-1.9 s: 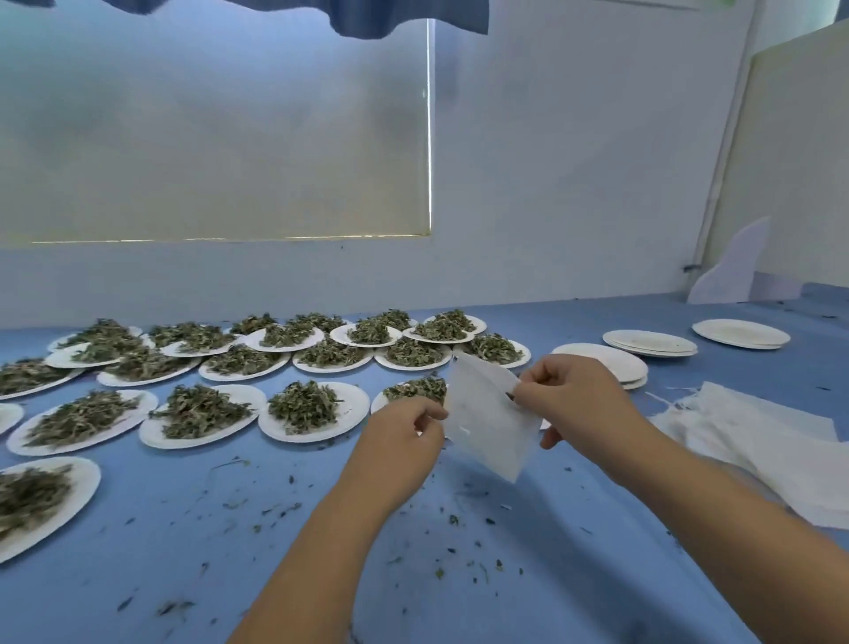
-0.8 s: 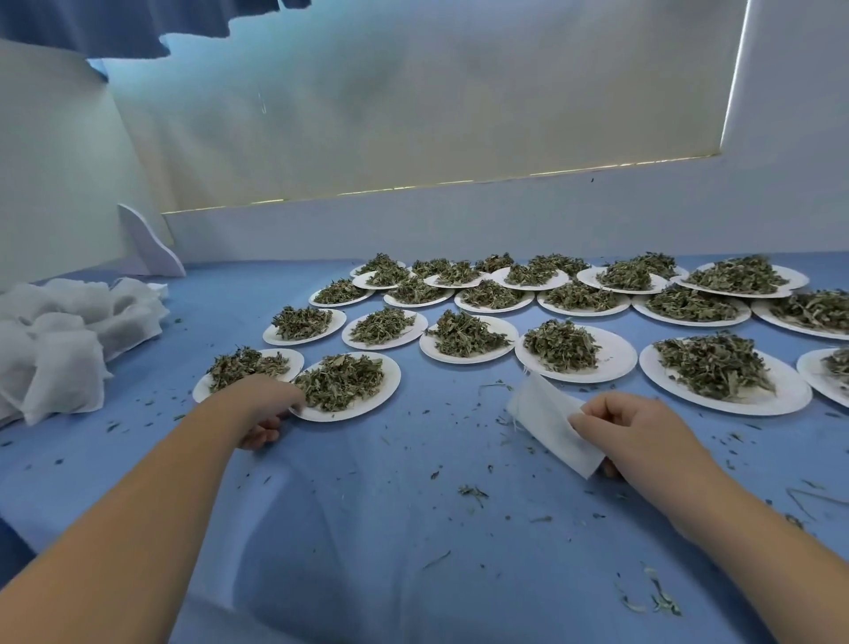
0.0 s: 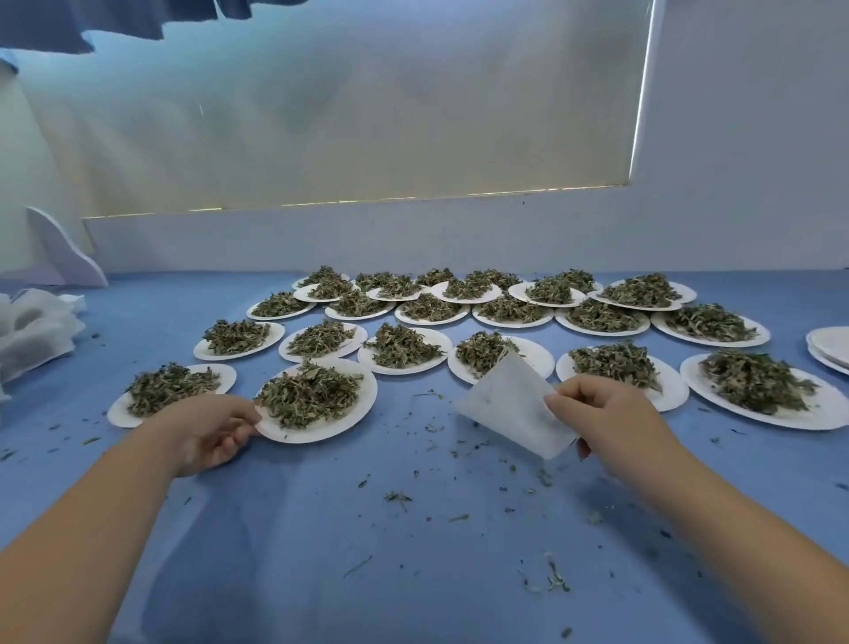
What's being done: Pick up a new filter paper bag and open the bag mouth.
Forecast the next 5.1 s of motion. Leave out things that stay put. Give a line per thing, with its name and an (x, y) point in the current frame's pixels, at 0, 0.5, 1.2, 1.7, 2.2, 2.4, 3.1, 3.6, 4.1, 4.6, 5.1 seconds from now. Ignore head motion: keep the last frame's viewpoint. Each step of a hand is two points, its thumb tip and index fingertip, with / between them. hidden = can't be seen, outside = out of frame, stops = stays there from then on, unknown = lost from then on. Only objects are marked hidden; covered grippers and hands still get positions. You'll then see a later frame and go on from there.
white filter paper bag: (515, 405) (651, 356) (566, 363) (509, 371) (519, 374) (526, 409) (506, 395) (519, 388) (516, 363) (494, 357) (488, 359)
white paper plate of dried herbs: (313, 400) (479, 437) (608, 534) stops
dried green herbs: (309, 394) (474, 426) (603, 515) stops
left hand: (260, 426)/(258, 424) (410, 437)/(408, 437) (518, 479)/(513, 485) (517, 370)/(513, 402) (547, 357)/(532, 348) (547, 396)/(533, 375) (484, 382)/(482, 375) (501, 382)/(508, 386) (492, 369)/(497, 370) (459, 349)/(459, 354) (455, 345)/(453, 357)
right hand: (544, 397)/(550, 419) (698, 321)/(702, 342) (598, 329)/(599, 340) (494, 336)/(495, 350) (529, 380)/(525, 374) (541, 400)/(538, 391) (532, 390)/(543, 390) (536, 369)/(555, 366) (496, 426)/(500, 432) (496, 433)/(487, 440) (487, 435)/(479, 437)

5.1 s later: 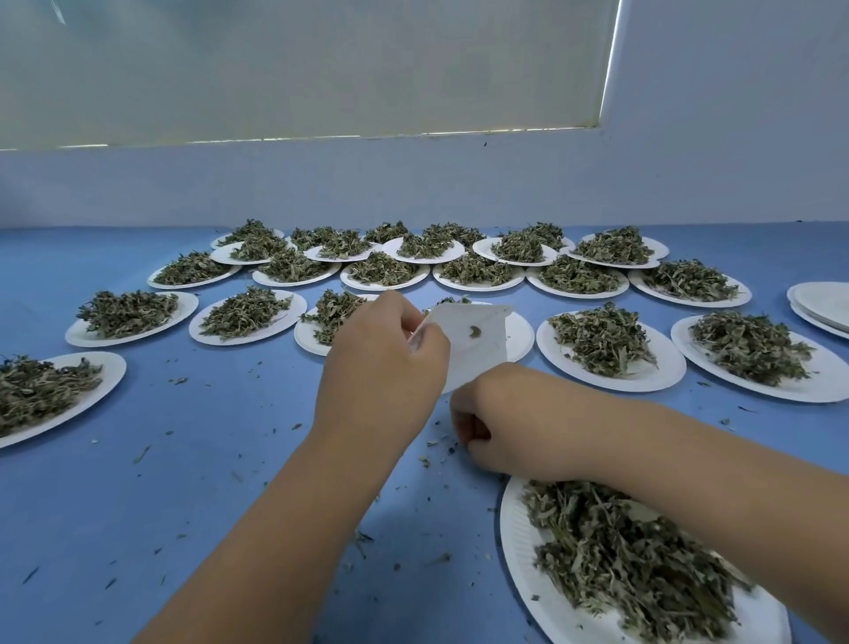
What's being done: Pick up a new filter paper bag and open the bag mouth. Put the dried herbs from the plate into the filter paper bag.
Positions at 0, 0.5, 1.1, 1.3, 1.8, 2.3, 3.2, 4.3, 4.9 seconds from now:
white filter paper bag: (468, 340) (491, 378) (482, 363) (475, 347) (476, 369) (489, 401) (525, 396) (536, 418) (538, 421)
dried green herbs: (630, 558) (630, 558) (630, 558) (630, 558) (630, 558) (630, 558) (619, 544) (590, 416) (562, 417)
left hand: (424, 323)/(422, 340) (465, 355)/(450, 383) (452, 324)/(441, 361) (457, 320)/(442, 362) (445, 337)/(457, 339) (458, 360)/(491, 361) (485, 367)/(514, 380) (519, 384)/(536, 397) (521, 394)/(555, 400)
right hand: (468, 438)/(458, 441) (486, 350)/(480, 356) (493, 369)/(477, 385) (489, 362)/(459, 375) (486, 389)/(456, 396) (523, 431)/(510, 440) (679, 592)/(589, 471) (599, 426)/(581, 412) (554, 432)/(565, 412)

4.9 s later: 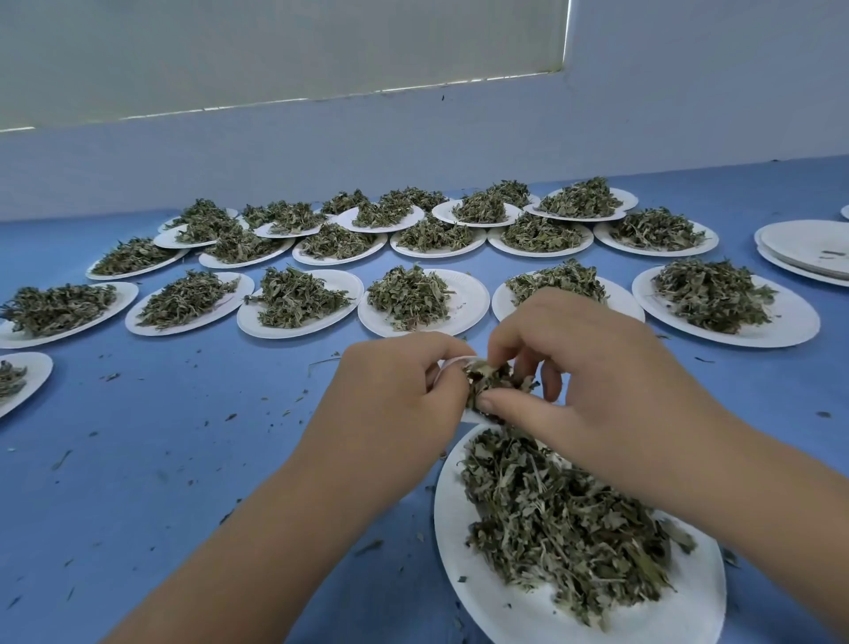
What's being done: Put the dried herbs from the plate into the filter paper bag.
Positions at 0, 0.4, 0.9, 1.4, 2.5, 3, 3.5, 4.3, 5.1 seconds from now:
white filter paper bag: (471, 392) (470, 382) (480, 385) (475, 371) (461, 358) (455, 357) (485, 384) (500, 396) (493, 397)
dried green herbs: (494, 385) (488, 379) (489, 384) (567, 534) (519, 503) (555, 492) (538, 408) (521, 399) (506, 414)
left hand: (452, 364)/(489, 367) (445, 349)/(495, 359) (461, 357)/(503, 356) (464, 353)/(511, 359) (424, 328)/(475, 336) (419, 329)/(460, 335) (462, 355)/(491, 366) (488, 372)/(528, 381) (477, 357)/(512, 356)
right hand: (480, 403)/(490, 380) (484, 418)/(488, 376) (507, 392)/(508, 387) (463, 424)/(457, 425) (482, 516)/(489, 480) (513, 496)/(504, 488) (538, 399)/(538, 389) (499, 406)/(499, 385) (512, 397)/(492, 394)

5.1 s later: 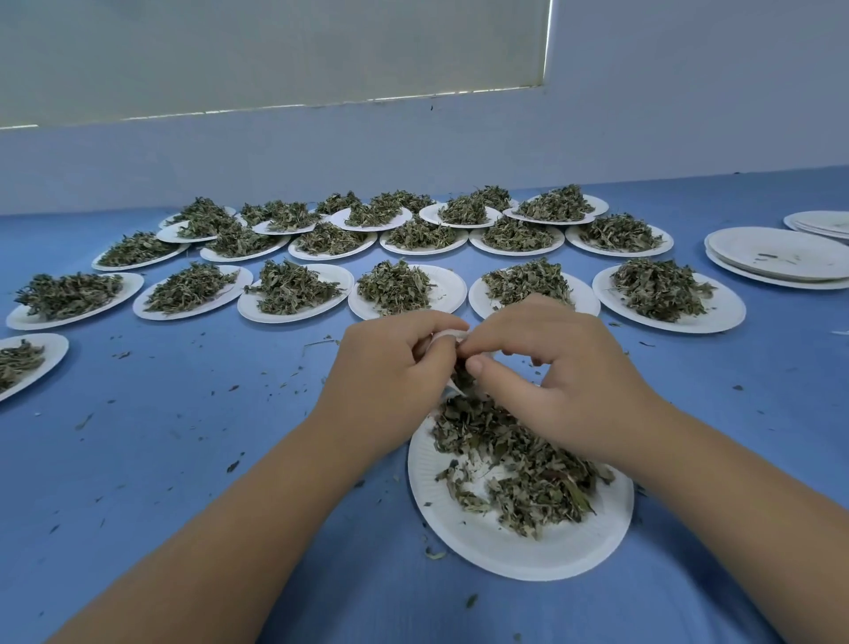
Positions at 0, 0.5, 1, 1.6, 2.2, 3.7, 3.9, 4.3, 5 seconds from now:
white filter paper bag: (458, 364) (460, 354) (465, 374) (489, 379) (474, 357) (470, 359) (474, 369) (472, 372) (476, 379)
dried green herbs: (464, 372) (464, 354) (471, 371) (523, 466) (523, 466) (515, 386) (500, 365) (485, 370) (484, 395)
left hand: (445, 330)/(474, 330) (429, 323)/(463, 321) (452, 333)/(485, 336) (466, 339)/(505, 331) (441, 322)/(467, 311) (444, 328)/(466, 318) (456, 335)/(477, 330) (455, 337)/(478, 332) (465, 349)/(503, 350)
right hand: (470, 359)/(455, 358) (462, 385)/(476, 353) (470, 367)/(474, 355) (463, 352)/(483, 330) (481, 371)/(500, 354) (510, 407)/(491, 378) (495, 382)/(485, 350) (473, 385)/(482, 352) (482, 377)/(481, 370)

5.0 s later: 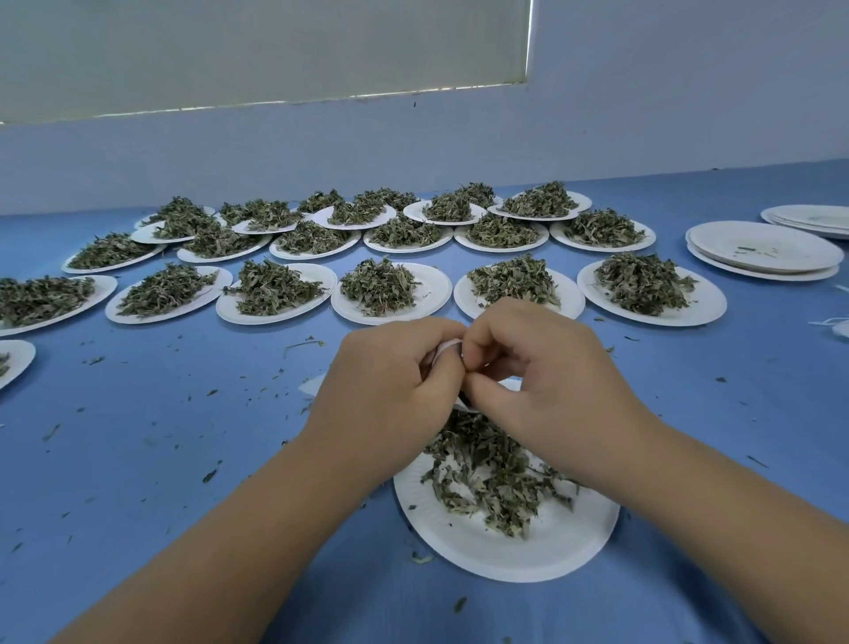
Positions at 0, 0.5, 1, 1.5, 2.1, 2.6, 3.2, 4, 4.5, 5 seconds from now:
white filter paper bag: (460, 377) (443, 352) (455, 367) (428, 343) (437, 352) (420, 343) (394, 331) (415, 343) (420, 346) (453, 367)
dried green herbs: (467, 393) (447, 352) (465, 358) (430, 331) (487, 464) (487, 464) (487, 464) (459, 439) (475, 410) (486, 363)
left hand: (448, 347)/(487, 347) (414, 317)/(445, 315) (437, 330)/(465, 324) (401, 309)/(435, 306) (432, 317)/(467, 316) (408, 296)/(443, 295) (360, 275)/(397, 271) (382, 295)/(412, 290) (387, 297)/(411, 292) (437, 331)/(453, 331)
right hand: (466, 375)/(465, 368) (440, 400)/(460, 346) (443, 376)/(478, 345) (435, 374)/(420, 356) (410, 411)/(410, 374) (436, 392)/(417, 351) (485, 316)/(471, 297) (434, 443)/(427, 433) (448, 416)/(439, 413) (463, 367)/(472, 373)

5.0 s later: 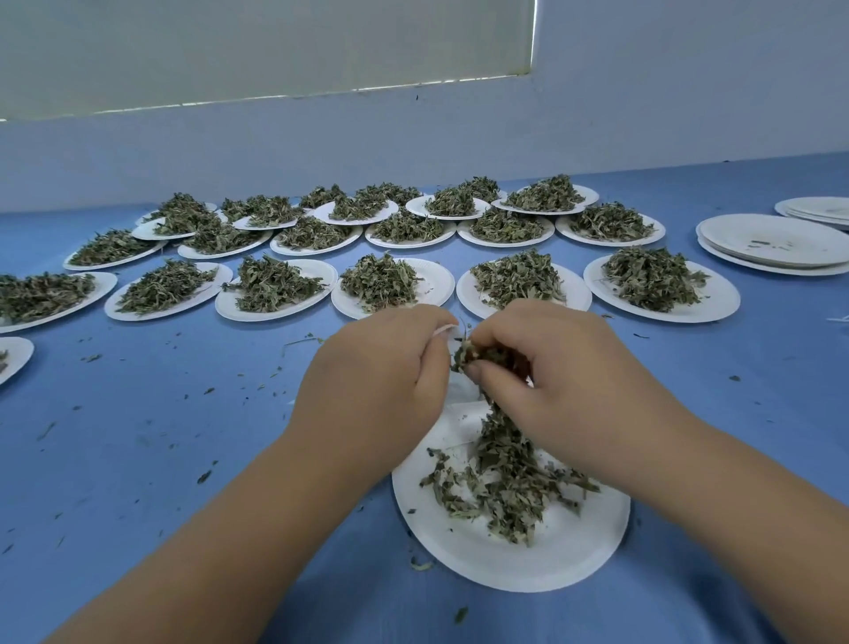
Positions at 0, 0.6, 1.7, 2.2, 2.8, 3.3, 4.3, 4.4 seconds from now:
white filter paper bag: (455, 365) (464, 373) (446, 351) (452, 361) (453, 361) (446, 365) (413, 333) (413, 332)
dried green herbs: (488, 361) (482, 373) (453, 347) (459, 357) (460, 361) (503, 479) stops
left hand: (438, 328)/(455, 328) (455, 339)/(483, 342) (409, 313)/(443, 314) (435, 325)/(465, 331) (429, 321)/(459, 325) (432, 322)/(461, 320) (396, 291)/(428, 292) (384, 285)/(414, 285)
right hand: (465, 365)/(474, 371) (462, 382)/(468, 372) (447, 402)/(465, 339) (453, 376)/(464, 378) (470, 362)/(471, 359) (446, 376)/(432, 395) (418, 376)/(428, 373) (425, 361)/(409, 358)

